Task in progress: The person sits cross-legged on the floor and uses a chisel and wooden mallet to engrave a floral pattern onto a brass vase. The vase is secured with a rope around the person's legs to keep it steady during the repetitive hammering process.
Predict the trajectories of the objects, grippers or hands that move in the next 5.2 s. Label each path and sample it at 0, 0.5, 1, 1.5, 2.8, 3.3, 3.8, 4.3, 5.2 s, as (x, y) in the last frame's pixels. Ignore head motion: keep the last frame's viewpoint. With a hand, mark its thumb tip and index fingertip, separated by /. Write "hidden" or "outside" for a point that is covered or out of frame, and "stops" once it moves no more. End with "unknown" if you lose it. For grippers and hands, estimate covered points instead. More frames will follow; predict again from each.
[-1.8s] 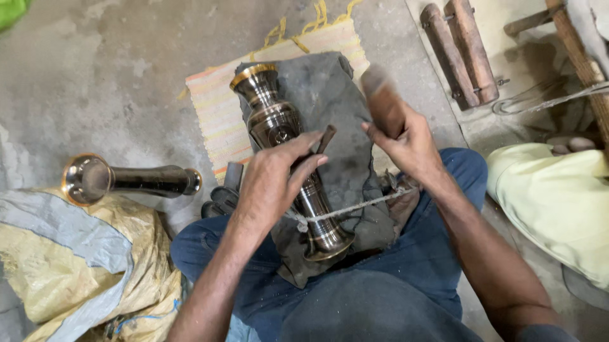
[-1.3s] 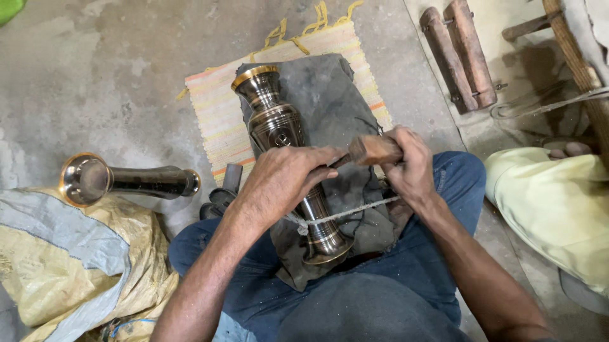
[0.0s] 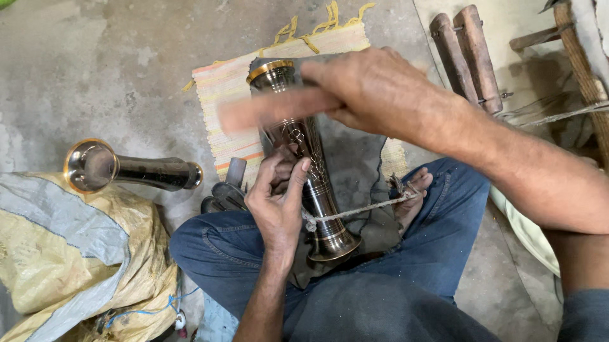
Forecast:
wooden mallet stick: (304, 102) (325, 138) (341, 212) (347, 200) (409, 183) (417, 110) (413, 176) (404, 182) (407, 208)
small metal chisel: (288, 158) (285, 188) (280, 269) (269, 233) (313, 237) (322, 232) (264, 233) (256, 234) (361, 240)
knotted grey rope: (354, 211) (354, 211) (325, 251) (325, 239) (360, 216) (362, 186) (347, 227) (338, 239) (374, 232)
left hand: (306, 165)/(290, 150) (280, 182)/(275, 178) (282, 268)/(284, 257) (272, 234)/(270, 226) (334, 237)/(320, 224) (327, 238)/(322, 219) (264, 243)/(258, 230) (268, 231)/(260, 222) (365, 239)/(355, 228)
right hand: (326, 110)/(316, 87) (350, 138)/(340, 120) (350, 239)/(339, 207) (365, 221)/(353, 188) (414, 194)/(421, 175) (404, 131)/(414, 112) (414, 195)/(402, 166) (398, 211)/(391, 174) (416, 232)/(407, 194)

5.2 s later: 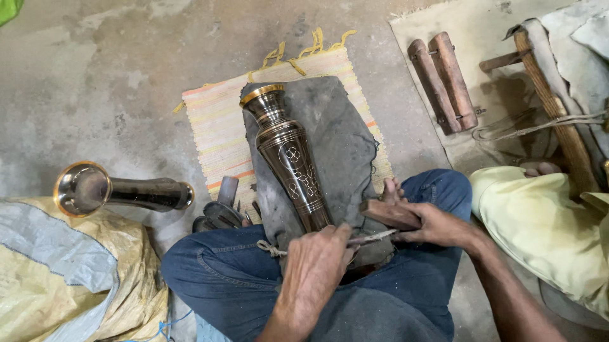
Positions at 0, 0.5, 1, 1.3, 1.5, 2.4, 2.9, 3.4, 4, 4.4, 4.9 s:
wooden mallet stick: (392, 215) (391, 189) (404, 172) (394, 234) (385, 272) (422, 303) (422, 303) (422, 303) (402, 293) (403, 297) (318, 131)
small metal chisel: (350, 247) (245, 260) (243, 218) (261, 217) (259, 217) (361, 255) (312, 251) (299, 258) (272, 204) (279, 183) (283, 177)
knotted grey rope: (362, 239) (319, 245) (334, 246) (335, 248) (325, 261) (380, 243) (348, 220) (336, 221) (342, 226) stops
left hand: (354, 245)/(344, 235) (245, 270)/(239, 266) (244, 223)/(241, 210) (266, 219)/(261, 207) (265, 221)/(261, 209) (360, 262)/(359, 244) (319, 254)/(318, 238) (309, 256)/(305, 241) (280, 200)/(275, 189) (290, 181)/(280, 171) (297, 179)/(278, 161)
right hand: (401, 237)/(391, 202) (393, 212)/(387, 185) (401, 205)/(399, 171) (405, 264)/(406, 254) (401, 294)/(396, 283) (390, 234)/(384, 225) (372, 184)/(373, 180) (386, 195)/(381, 192) (382, 281)/(383, 256) (406, 312)/(389, 276) (338, 168)/(309, 109)

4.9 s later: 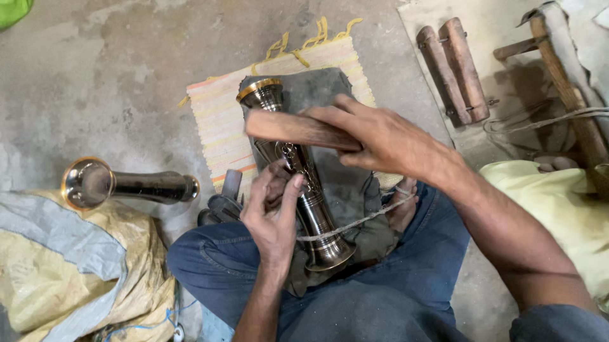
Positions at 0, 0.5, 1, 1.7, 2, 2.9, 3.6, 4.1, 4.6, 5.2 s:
wooden mallet stick: (314, 132) (309, 112) (342, 124) (383, 147) (384, 179) (327, 129) (318, 118) (371, 156) (379, 162) (354, 148)
small metal chisel: (284, 177) (283, 173) (287, 172) (335, 159) (342, 183) (281, 174) (286, 171) (316, 173) (321, 181) (291, 184)
left hand: (298, 178)/(277, 160) (297, 179)/(279, 163) (306, 176)/(291, 153) (330, 179)/(331, 155) (335, 193)/(341, 171) (294, 182)/(281, 166) (298, 180)/(283, 164) (322, 190)/(318, 166) (320, 195)/(322, 171) (306, 191)/(305, 169)
right hand: (339, 166)/(307, 107) (334, 118)/(312, 88) (370, 128)/(358, 105) (379, 167)/(383, 160) (382, 175)/(393, 166) (343, 128)/(335, 111) (347, 121)/(336, 102) (387, 155)/(384, 144) (396, 160)/(391, 144) (377, 144)/(368, 128)

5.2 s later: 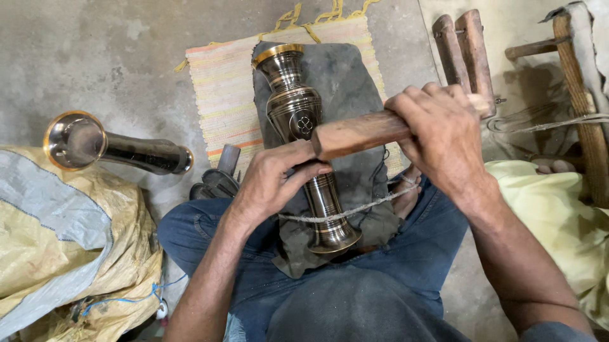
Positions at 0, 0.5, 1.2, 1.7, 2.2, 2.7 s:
wooden mallet stick: (385, 128) (350, 98) (307, 103) (400, 127) (381, 121) (364, 121)
small metal chisel: (309, 161) (301, 152) (279, 165) (324, 157) (290, 149) hidden
left hand: (324, 171)/(325, 148) (308, 166)/(296, 147) (298, 165)/(288, 151) (322, 176)/(321, 152) (305, 166)/(305, 144) (304, 171)/(308, 160)
right hand: (401, 130)/(397, 111) (363, 116)/(365, 90) (335, 103)/(321, 82) (407, 128)/(402, 112) (393, 126)/(395, 108) (380, 120)/(371, 98)

